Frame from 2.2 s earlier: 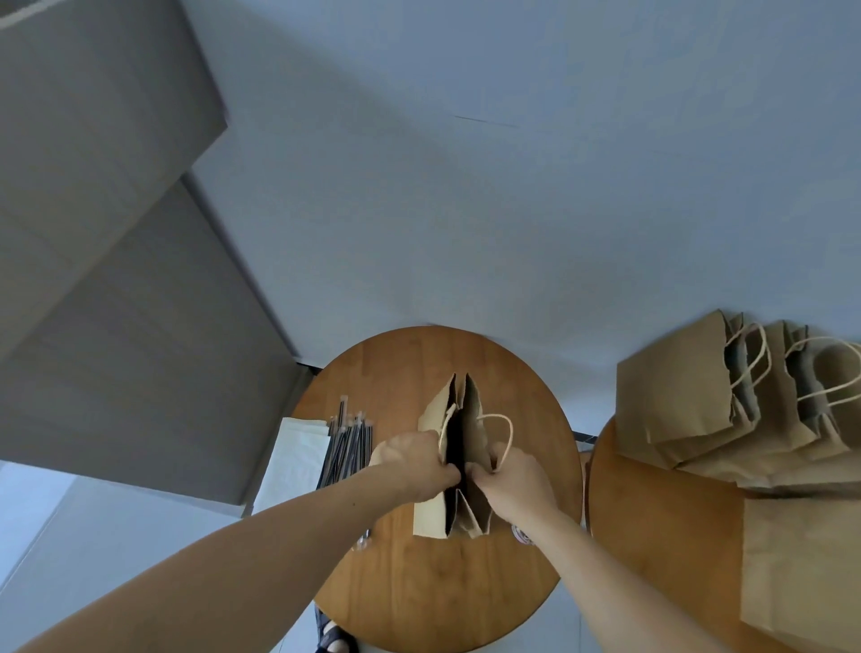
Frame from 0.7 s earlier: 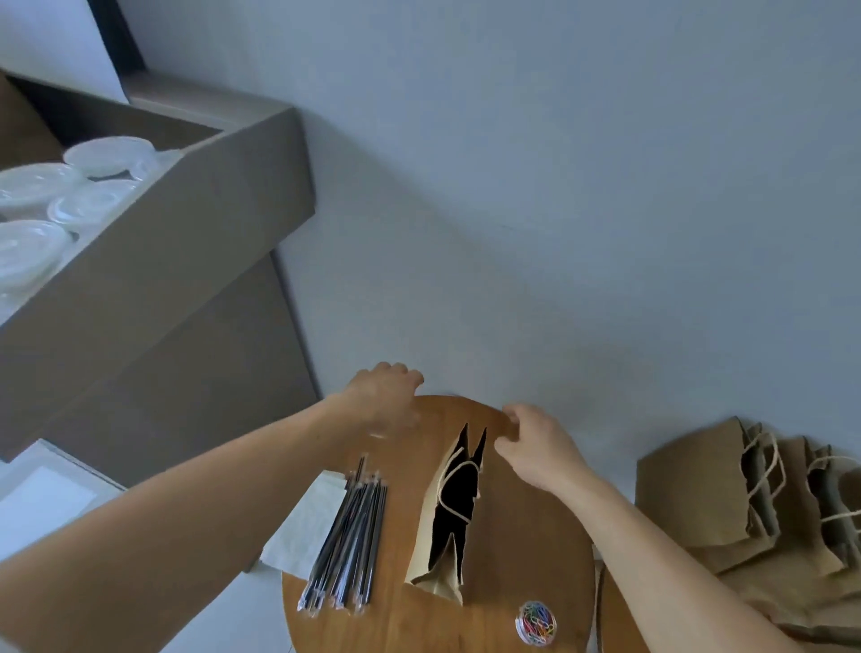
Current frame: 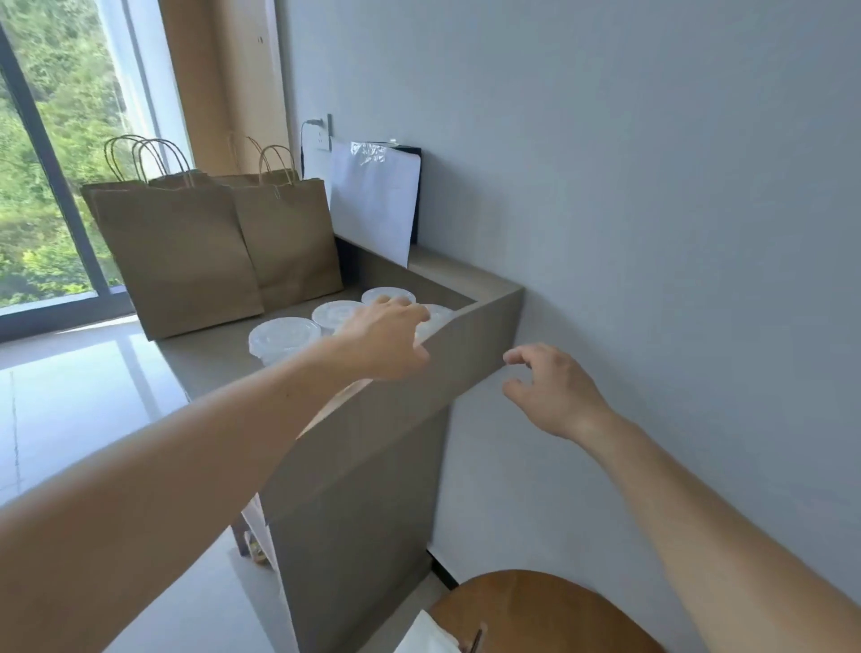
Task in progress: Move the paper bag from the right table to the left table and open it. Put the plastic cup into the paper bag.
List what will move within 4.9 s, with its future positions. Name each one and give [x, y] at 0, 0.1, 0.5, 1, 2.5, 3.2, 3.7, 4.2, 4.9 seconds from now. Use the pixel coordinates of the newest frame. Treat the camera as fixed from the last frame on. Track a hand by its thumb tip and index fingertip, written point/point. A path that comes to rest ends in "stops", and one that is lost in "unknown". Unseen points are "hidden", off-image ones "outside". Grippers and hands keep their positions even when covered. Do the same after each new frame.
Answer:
clear lidded plastic cup: [284, 342] [284, 342] [284, 342] [266, 354] [724, 646] outside outside outside outside
left hand: [418, 344]/[427, 314] [374, 320]/[382, 287] [254, 298]/[266, 273] [234, 299]/[247, 276] outside/[605, 617] outside outside outside outside
right hand: [507, 379]/[505, 357] [460, 350]/[460, 330] [278, 334]/[296, 297] [259, 362]/[262, 310] [707, 646]/[731, 567] outside/[699, 598] outside outside outside

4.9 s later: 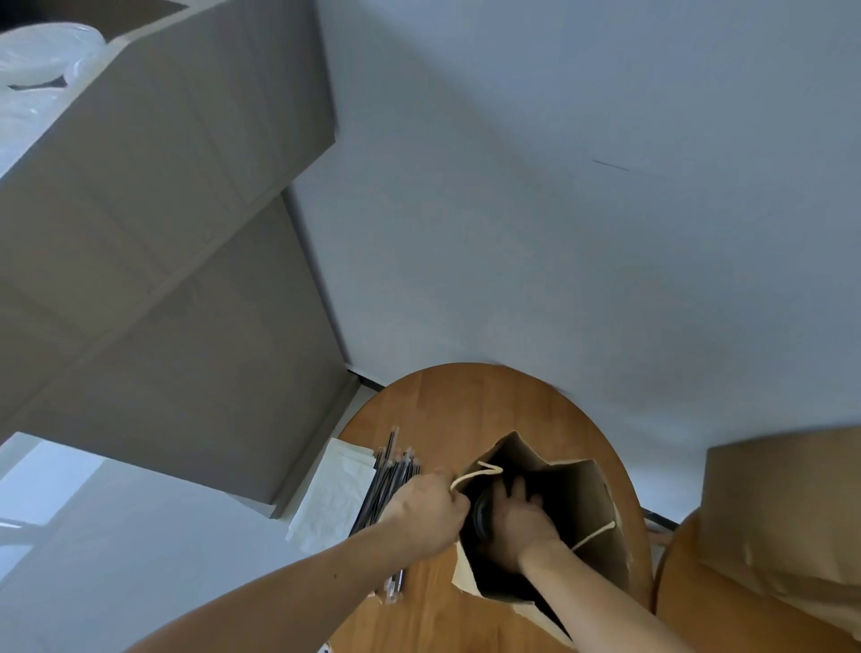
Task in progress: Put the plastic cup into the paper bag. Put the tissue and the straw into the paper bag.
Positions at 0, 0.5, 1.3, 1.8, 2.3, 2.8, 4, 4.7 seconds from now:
brown paper bag with handles: [538, 539] [510, 529] stops
clear lidded plastic cup: [483, 516] [516, 538] stops
white tissue: hidden hidden [327, 491] [325, 487] [335, 474] [341, 478] [380, 386] [533, 414]
wrapped black straw: hidden hidden hidden hidden hidden [409, 526] [382, 419] [517, 422]
left hand: [454, 487]/[455, 493] [493, 524]/[477, 466] [326, 433]/[334, 426] [321, 454]/[330, 448] [345, 467]/[340, 449] [344, 467]/[345, 467] [390, 387]/[391, 396] [538, 379]/[551, 388]
right hand: [484, 537]/[497, 479] [555, 449]/[549, 426] [370, 467]/[374, 482] [372, 474]/[375, 488] [354, 462]/[360, 459] [410, 521]/[419, 520] [377, 411]/[379, 418] [511, 414]/[522, 394]

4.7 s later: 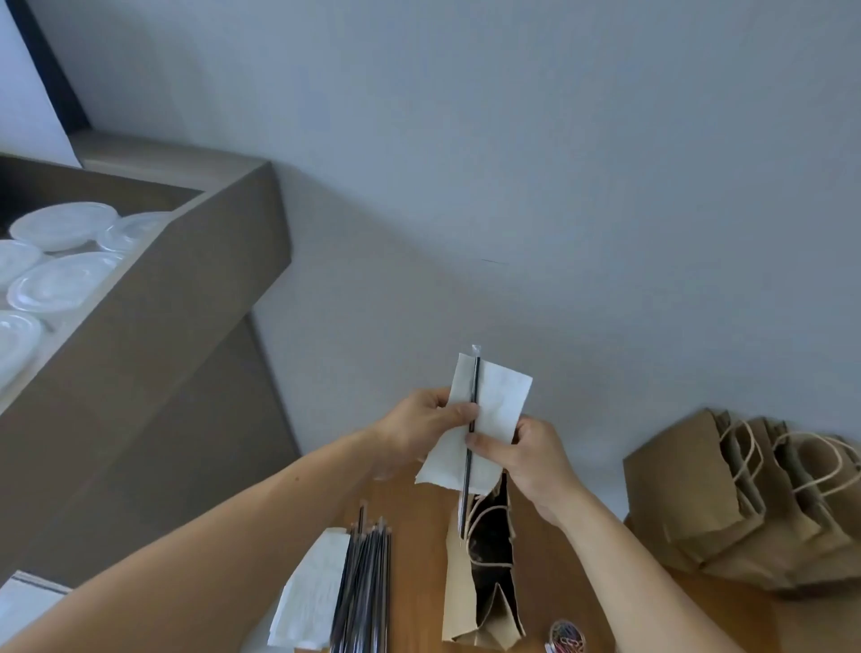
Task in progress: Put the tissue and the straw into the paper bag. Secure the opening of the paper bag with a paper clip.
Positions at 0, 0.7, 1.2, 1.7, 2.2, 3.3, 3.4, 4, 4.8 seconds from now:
brown paper bag with handles: [482, 572] [481, 565] [489, 582] [497, 567] [493, 570] [485, 554] [491, 560] [485, 550] [491, 549]
white tissue: [478, 423] [519, 406] [489, 494] [476, 555] [471, 559] hidden hidden hidden hidden
wrapped black straw: [470, 439] [514, 419] [490, 488] [486, 566] [479, 560] hidden hidden hidden hidden
left hand: [477, 404]/[486, 409] [485, 575]/[456, 542] [444, 529]/[446, 555] [445, 538]/[448, 572] [442, 540]/[443, 571] [489, 558]/[490, 572] [480, 543]/[480, 565] [481, 508]/[488, 510] [474, 506]/[482, 509]
right hand: [464, 434]/[469, 420] [515, 411]/[519, 408] [490, 502]/[493, 494] [484, 541]/[484, 550] [482, 528]/[481, 539] [501, 538]/[482, 547] [514, 530]/[502, 504] [515, 508]/[524, 512] [572, 631]/[580, 645]

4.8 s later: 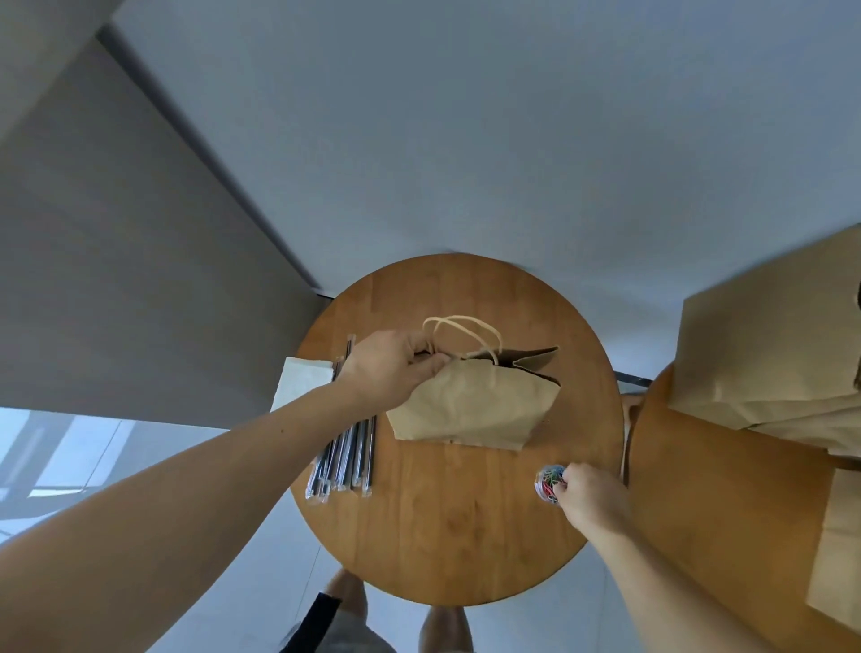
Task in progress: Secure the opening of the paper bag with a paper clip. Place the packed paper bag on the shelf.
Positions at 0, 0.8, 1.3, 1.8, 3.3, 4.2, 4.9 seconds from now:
brown paper bag with handles: [471, 400] [475, 404] [469, 405] [480, 406] [477, 407] [470, 394] [449, 243]
orange paper clip: hidden [551, 479] [472, 386] [458, 349] [458, 358] [454, 362] [261, 163]
left hand: [442, 355]/[451, 360] [445, 362]/[452, 370] [450, 358]/[458, 364] [449, 354]/[453, 357] [443, 353]/[441, 362] [388, 379]/[389, 387] [137, 237]/[145, 258]
right hand: [563, 477]/[569, 490] [550, 480]/[554, 481] [469, 393]/[466, 388] [464, 346]/[458, 339] [458, 354]/[474, 352] [528, 374]/[532, 376] [453, 184]/[461, 206]

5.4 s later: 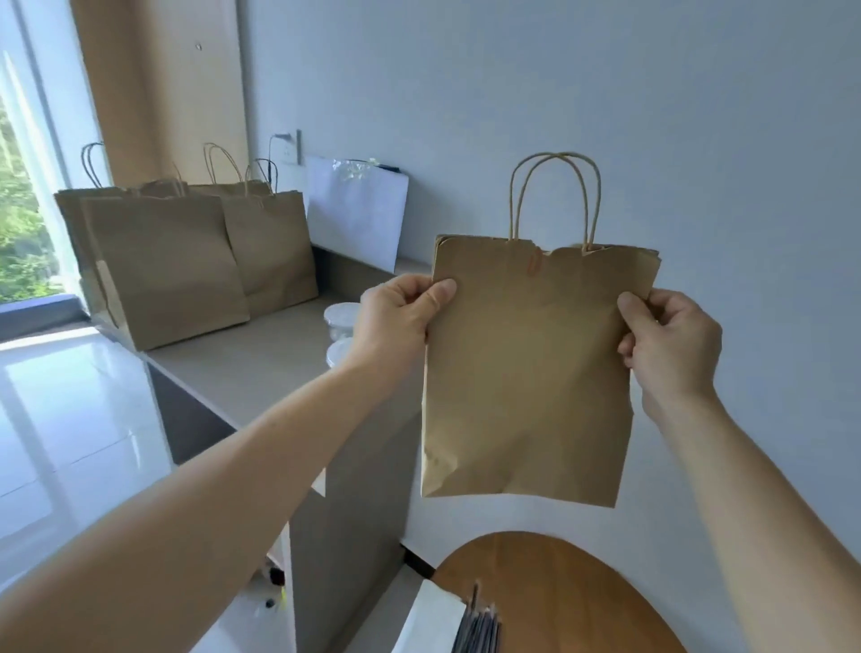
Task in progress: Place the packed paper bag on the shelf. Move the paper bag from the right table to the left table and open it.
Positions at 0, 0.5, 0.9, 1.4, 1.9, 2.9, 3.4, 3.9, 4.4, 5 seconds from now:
brown paper bag with handles: [533, 370] [378, 238] [290, 217] [292, 271] [311, 281] [297, 265] stops
orange paper clip: [534, 263] [351, 109] [261, 112] [267, 193] [279, 207] [266, 198] hidden hidden hidden hidden
left hand: [449, 288]/[453, 301] [267, 128]/[272, 144] [192, 129]/[196, 142] [230, 211]/[227, 229] [253, 229]/[253, 243] [339, 247]/[327, 224] [574, 385]/[562, 345] [747, 549]/[731, 505] outside outside
right hand: [623, 293]/[628, 298] [446, 151]/[446, 153] [343, 141]/[340, 144] [322, 205]/[318, 208] [327, 214]/[320, 216] [378, 260]/[394, 250] [626, 419]/[646, 403] [827, 636]/[847, 635] outside outside

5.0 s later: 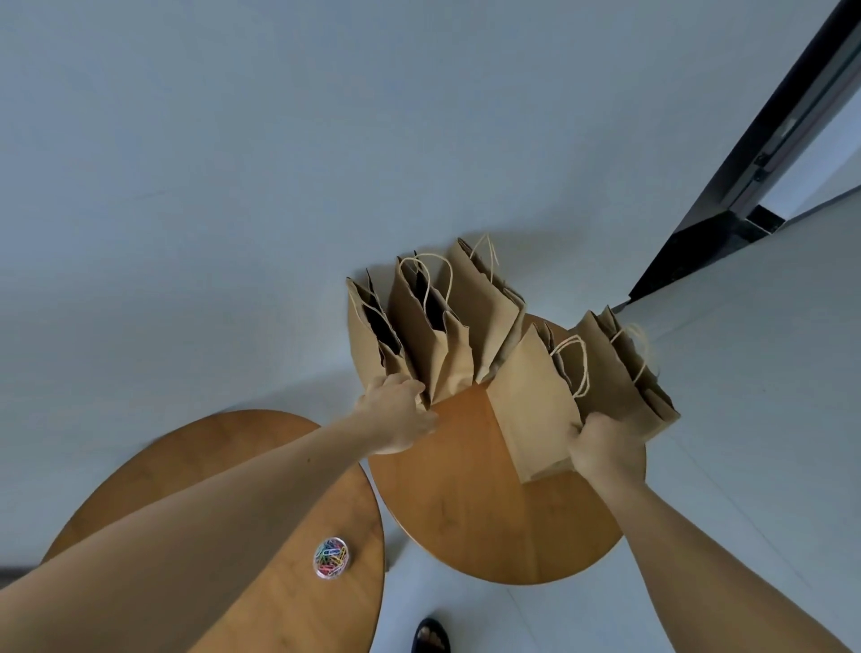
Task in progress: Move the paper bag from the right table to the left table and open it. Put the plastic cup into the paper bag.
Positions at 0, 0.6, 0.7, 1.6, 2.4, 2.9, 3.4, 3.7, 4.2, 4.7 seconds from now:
brown paper bag with handles: [538, 404] [393, 490] [306, 491] outside outside outside outside outside outside hidden
left hand: [437, 412]/[421, 384] [334, 443]/[323, 404] [275, 465]/[268, 421] [91, 647]/[86, 603] [109, 633]/[106, 638] outside outside/[77, 593] outside outside unknown
right hand: [577, 423]/[586, 443] [428, 442]/[441, 454] [370, 458]/[381, 474] outside/[155, 640] [112, 614]/[130, 561] [207, 537]/[214, 520] [131, 621]/[177, 533] [61, 510]/[81, 461] outside unknown

